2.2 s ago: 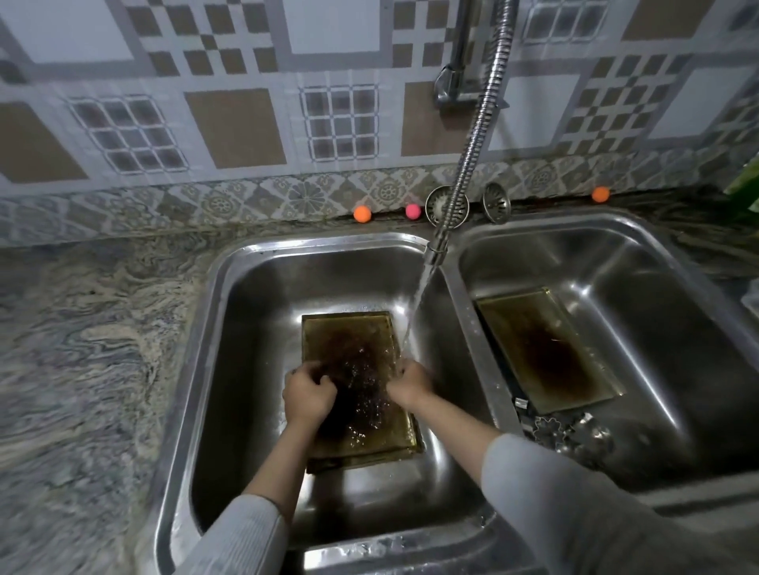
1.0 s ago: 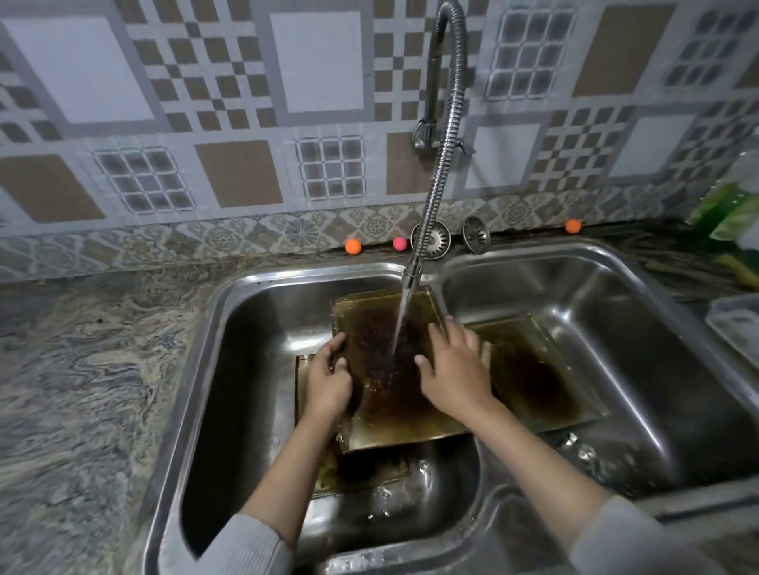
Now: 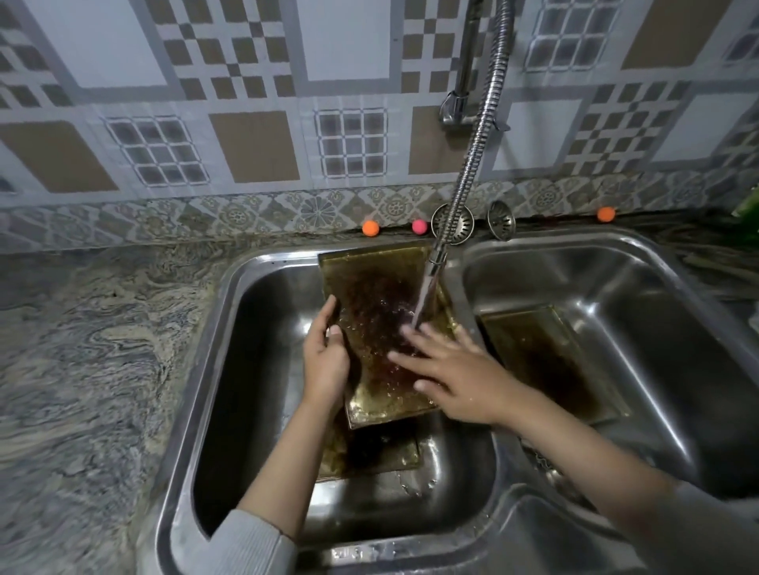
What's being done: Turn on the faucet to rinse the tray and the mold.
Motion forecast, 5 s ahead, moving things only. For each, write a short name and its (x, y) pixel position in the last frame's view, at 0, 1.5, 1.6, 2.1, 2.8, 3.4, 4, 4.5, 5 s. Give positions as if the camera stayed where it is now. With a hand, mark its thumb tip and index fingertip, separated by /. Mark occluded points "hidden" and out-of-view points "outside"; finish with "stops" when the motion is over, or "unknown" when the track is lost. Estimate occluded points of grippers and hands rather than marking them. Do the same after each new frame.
stained rectangular metal baking tray: (389, 336) (420, 344) (432, 350) (466, 362) (456, 327) (523, 291) (539, 353) (561, 365) (561, 367)
stained rectangular metal baking tray: (366, 448) (366, 448) (366, 448) (366, 448) (366, 448) (366, 448) (366, 448) (363, 401) (361, 402)
left hand: (335, 323)/(333, 293) (371, 327)/(367, 299) (383, 330)/(375, 304) (416, 335)/(409, 310) (405, 328)/(400, 293) (408, 314)/(408, 302) (395, 347)/(404, 348) (339, 418)/(326, 393) (322, 409)/(320, 393)
right hand: (415, 377)/(392, 345) (391, 331)/(385, 291) (433, 314)/(433, 279) (431, 286)/(433, 258) (436, 337)/(434, 294) (561, 282)/(572, 246) (537, 370)/(534, 343) (513, 343)/(515, 320) (480, 351)/(477, 320)

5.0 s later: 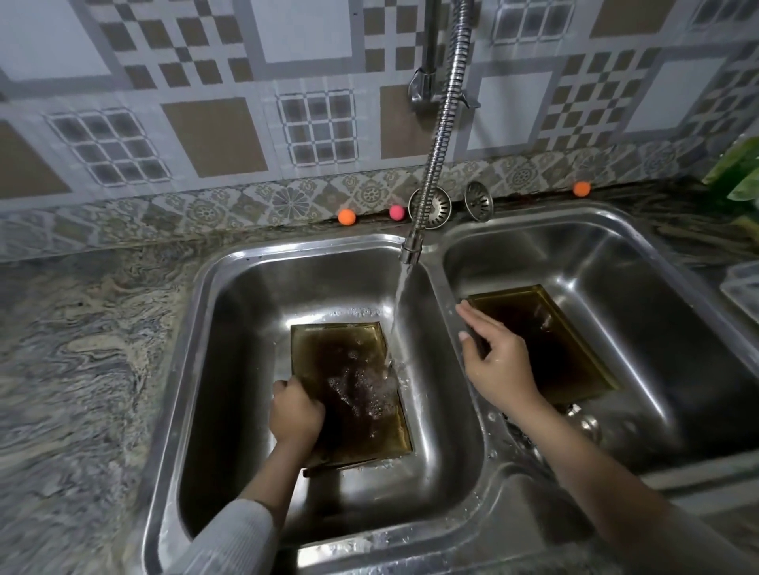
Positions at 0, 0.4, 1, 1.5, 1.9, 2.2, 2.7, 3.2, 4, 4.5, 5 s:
stained rectangular metal baking tray: (347, 395) (354, 374) (391, 356) (401, 344) (397, 339) (393, 328) (388, 340) (394, 342) (378, 372) (448, 344) (423, 338)
left hand: (309, 405)/(307, 388) (333, 370)/(324, 324) (325, 343)/(328, 310) (337, 335)/(338, 300) (339, 336)/(336, 303) (335, 333)/(331, 299) (333, 340)/(329, 306) (328, 340)/(324, 314) (336, 357)/(318, 321) (371, 350)/(358, 310) (367, 348)/(332, 308)
right hand: (463, 336)/(458, 304) (426, 352)/(421, 318) (366, 373)/(361, 331) (388, 317)/(390, 277) (396, 331)/(387, 291) (362, 369)/(340, 330) (384, 363)/(368, 332) (446, 326)/(443, 283) (376, 372)/(368, 335) (399, 361)/(377, 319) (395, 365)/(377, 320)

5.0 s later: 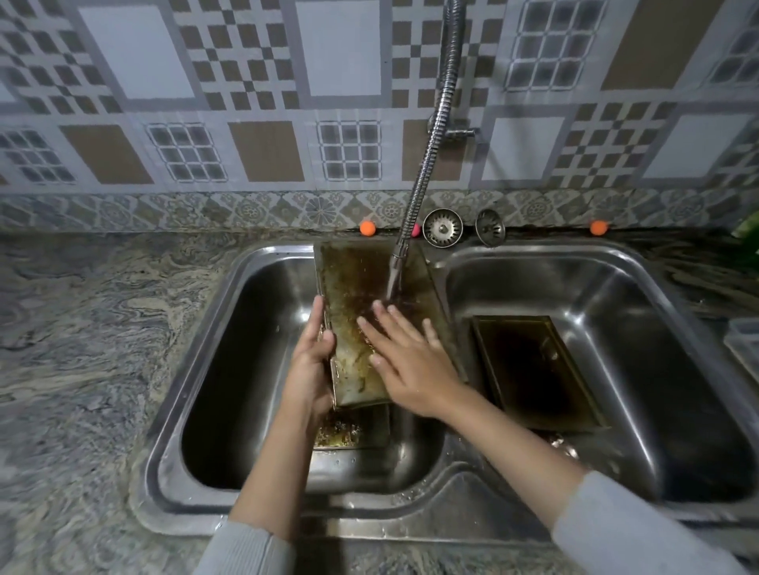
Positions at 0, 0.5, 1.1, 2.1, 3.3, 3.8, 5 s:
stained rectangular metal baking tray: (382, 324) (368, 317) (437, 331) (520, 370) (513, 371) (512, 381) (512, 381)
stained rectangular metal baking tray: (351, 427) (351, 427) (351, 427) (346, 387) (352, 393) (336, 373) (403, 325)
left hand: (346, 331)/(328, 297) (337, 315)/(322, 286) (362, 339)/(365, 321) (322, 419)/(312, 420) (309, 414)/(315, 377) (304, 375)/(295, 336) (356, 324)/(345, 292)
right hand: (370, 352)/(362, 312) (359, 351)/(354, 307) (485, 315)/(487, 287) (492, 403)/(485, 375) (495, 384)/(495, 352) (444, 361)/(444, 328) (383, 291)/(400, 262)

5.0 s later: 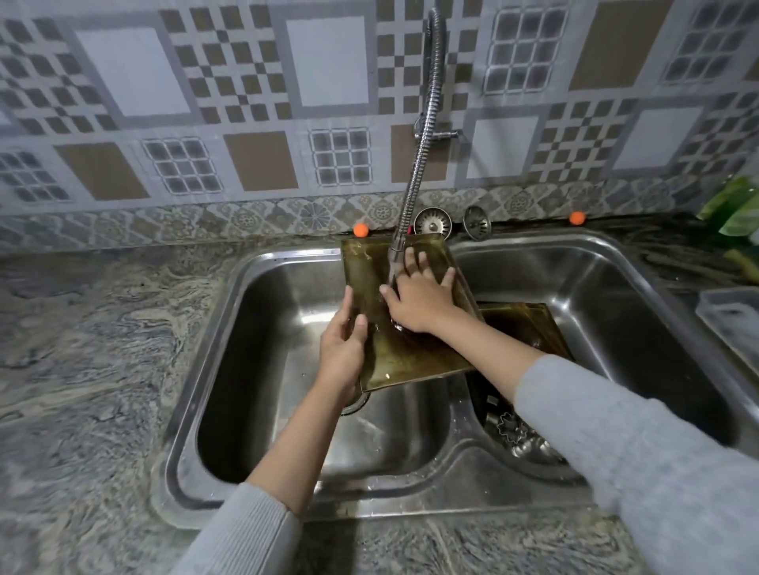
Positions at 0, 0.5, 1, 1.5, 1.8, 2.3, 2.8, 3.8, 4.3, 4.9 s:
stained rectangular metal baking tray: (407, 312) (409, 323) (383, 310) (374, 324) (393, 328) (371, 320) (392, 320) (403, 319) (437, 318) (542, 290)
left hand: (361, 317)/(348, 288) (359, 329)/(348, 302) (334, 315)/(323, 288) (324, 334)/(317, 313) (369, 320)/(347, 307) (365, 321)/(334, 287) (355, 328)/(344, 290) (362, 322)/(352, 290) (390, 346)/(368, 327) (442, 476)/(404, 410)
right hand: (383, 285)/(397, 258) (358, 301)/(361, 272) (355, 321)/(346, 290) (414, 313)/(420, 280) (402, 307)/(425, 268) (380, 315)/(382, 295) (364, 320)/(352, 291) (383, 345)/(372, 309) (487, 326)/(491, 296) (546, 324)/(548, 290)

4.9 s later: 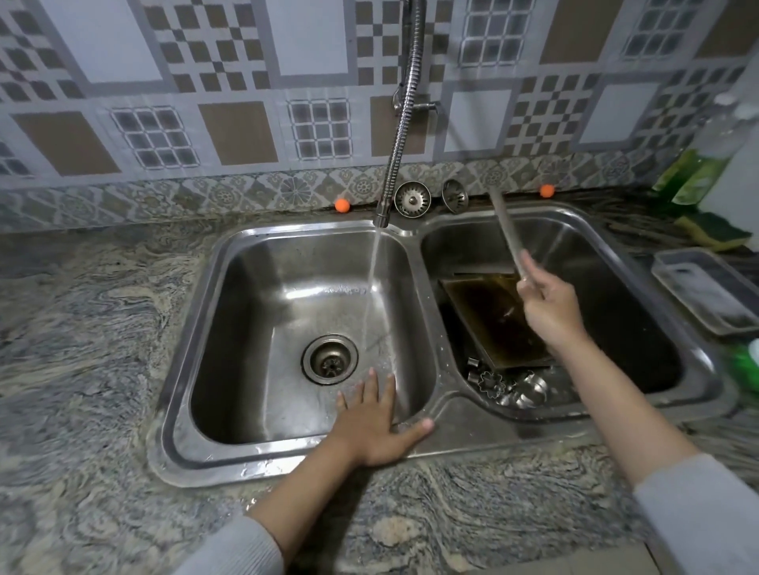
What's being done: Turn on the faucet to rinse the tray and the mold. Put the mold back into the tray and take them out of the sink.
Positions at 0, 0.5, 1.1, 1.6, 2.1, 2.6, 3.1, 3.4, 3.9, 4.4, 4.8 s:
stained rectangular metal baking tray: (517, 255) (479, 321) (498, 321) (492, 321) (503, 318) (503, 318) (503, 318) (503, 318) (503, 318) (499, 318) (507, 314)
flexible chrome faucet spout: (406, 115) (406, 115) (406, 115) (406, 115) (408, 80) (406, 71) (415, 64) (420, 61) (424, 120) stops
chrome faucet lever handle: (438, 107) (438, 107) (438, 107) (438, 107) (449, 110) (439, 108) (435, 84) (439, 83) (437, 92) stops
left hand: (431, 423)/(392, 370) (431, 418)/(389, 369) (431, 419)/(391, 372) (415, 330)/(386, 298) (410, 157)/(396, 116) (396, 165)/(391, 119) (393, 161)/(392, 118) (396, 160)/(391, 121) (450, 236)/(440, 197) (498, 335)/(494, 321) (491, 334)/(476, 309)
right hand: (522, 281)/(523, 250) (482, 355)/(467, 316) (473, 354)/(470, 316) (460, 289)/(467, 268) (455, 135)/(456, 114) (445, 108)/(439, 113) (445, 72)/(440, 77) (445, 73)/(449, 82) (502, 267)/(505, 266) (536, 340)/(536, 327) (547, 339)/(544, 322)

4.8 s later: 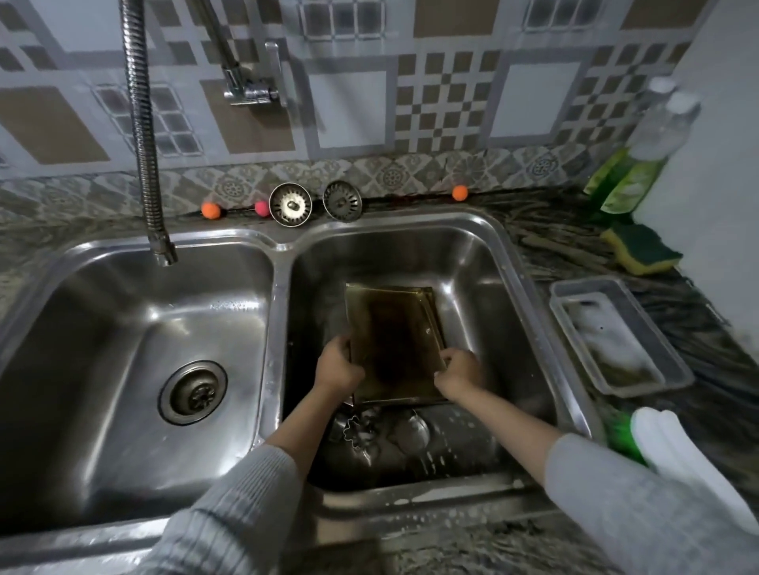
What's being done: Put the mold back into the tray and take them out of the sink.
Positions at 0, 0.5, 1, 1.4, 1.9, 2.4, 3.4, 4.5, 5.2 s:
stained rectangular metal baking tray: (395, 344) (407, 334) (408, 341) stops
bunch of small metal cookie molds: (355, 429) (355, 429) (365, 440) (372, 439) (370, 439) (373, 449) (377, 426) (398, 347) (398, 350)
rounded metal cookie mold: (410, 432) (410, 432) (407, 436) (406, 443) (409, 442) (410, 448) (418, 419) (428, 351) (424, 345)
left hand: (365, 371)/(356, 339) (371, 357)/(356, 337) (363, 434)/(358, 392) (363, 436)/(361, 407) (359, 449)/(365, 427) (361, 459)/(359, 448) (369, 443)/(375, 426) (386, 367)/(386, 318) (375, 402)/(358, 336)
right hand: (437, 374)/(440, 352) (446, 369)/(456, 350) (414, 440)/(399, 414) (423, 450)/(414, 445) (423, 449)/(419, 449) (426, 457)/(424, 451) (433, 428)/(430, 422) (429, 367)/(427, 354) (433, 442)/(419, 445)

